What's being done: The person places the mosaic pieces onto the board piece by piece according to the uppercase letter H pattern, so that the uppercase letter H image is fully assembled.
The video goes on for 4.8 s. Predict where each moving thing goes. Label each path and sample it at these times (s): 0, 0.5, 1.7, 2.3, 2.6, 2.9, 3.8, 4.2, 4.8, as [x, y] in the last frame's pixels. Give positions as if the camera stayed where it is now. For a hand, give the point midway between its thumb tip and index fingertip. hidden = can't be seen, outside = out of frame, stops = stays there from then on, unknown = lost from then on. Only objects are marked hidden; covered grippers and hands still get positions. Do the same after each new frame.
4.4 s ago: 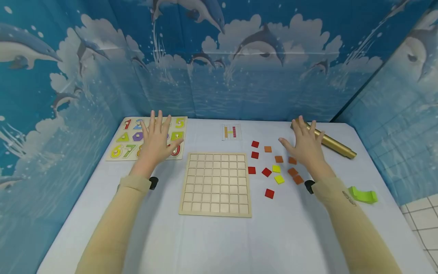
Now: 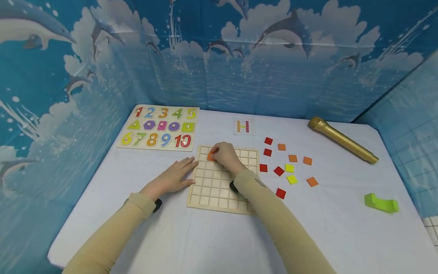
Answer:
orange square tile: [307, 161] [307, 161] [307, 161] [308, 160] [308, 160] [308, 160] [304, 161] [275, 157] [228, 159]
right hand: [217, 155] [218, 156] [306, 147] [315, 153] [313, 157] [313, 157] [309, 159] [279, 156] [234, 158]

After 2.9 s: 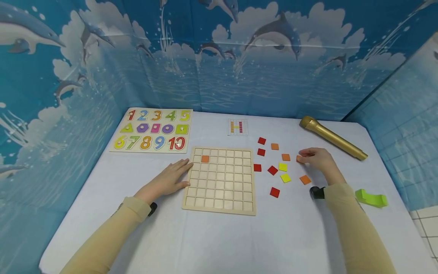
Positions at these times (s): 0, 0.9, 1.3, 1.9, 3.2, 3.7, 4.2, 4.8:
orange square tile: [300, 159] [297, 160] [268, 156] [222, 160] [204, 167] stops
right hand: [305, 156] [301, 157] [272, 155] [228, 159] [212, 166] [230, 163] [283, 165] [310, 169]

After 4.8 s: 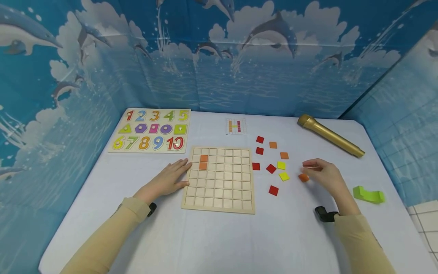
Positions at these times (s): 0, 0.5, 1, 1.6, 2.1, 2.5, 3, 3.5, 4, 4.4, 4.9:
orange square tile: [304, 177] [303, 178] [303, 179] [303, 177] [292, 171] [254, 170] [219, 171] [204, 171] stops
right hand: [308, 167] [309, 170] [308, 174] [308, 175] [296, 170] [258, 168] [225, 171] [210, 170] [208, 173] [209, 174] [249, 155]

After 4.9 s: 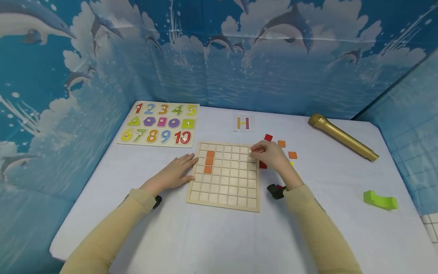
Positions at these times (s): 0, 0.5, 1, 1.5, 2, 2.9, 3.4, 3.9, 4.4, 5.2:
orange square tile: [293, 155] [293, 155] [294, 155] [295, 156] [291, 150] [214, 169] [208, 177] stops
right hand: [257, 153] [299, 149] [298, 151] [298, 155] [295, 150] [218, 170] [214, 178] [215, 178] [214, 178] [275, 146]

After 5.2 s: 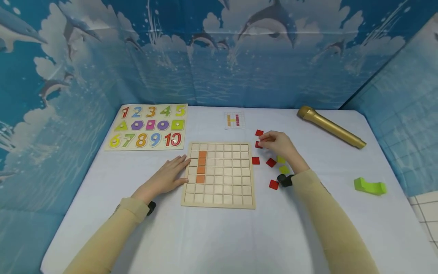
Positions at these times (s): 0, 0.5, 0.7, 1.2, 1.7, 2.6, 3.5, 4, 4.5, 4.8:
orange square tile: [272, 138] [272, 138] [272, 137] [272, 137] [273, 137] [228, 163] [200, 186] stops
right hand: [266, 142] [283, 134] [280, 134] [277, 135] [279, 138] [233, 164] [206, 185] [206, 186] [219, 178] [252, 162]

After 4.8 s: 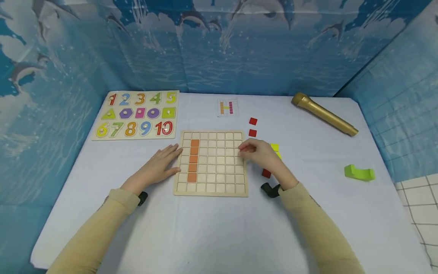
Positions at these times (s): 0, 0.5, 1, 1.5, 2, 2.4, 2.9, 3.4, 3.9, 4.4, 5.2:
yellow square tile: [275, 147] [275, 147] [275, 147] [276, 148] [277, 148] [276, 148] [276, 148] [257, 146] [219, 154] [205, 159] [203, 160]
right hand: [246, 152] [282, 140] [282, 143] [281, 145] [280, 146] [280, 148] [281, 147] [263, 144] [225, 152] [212, 157] [210, 159]

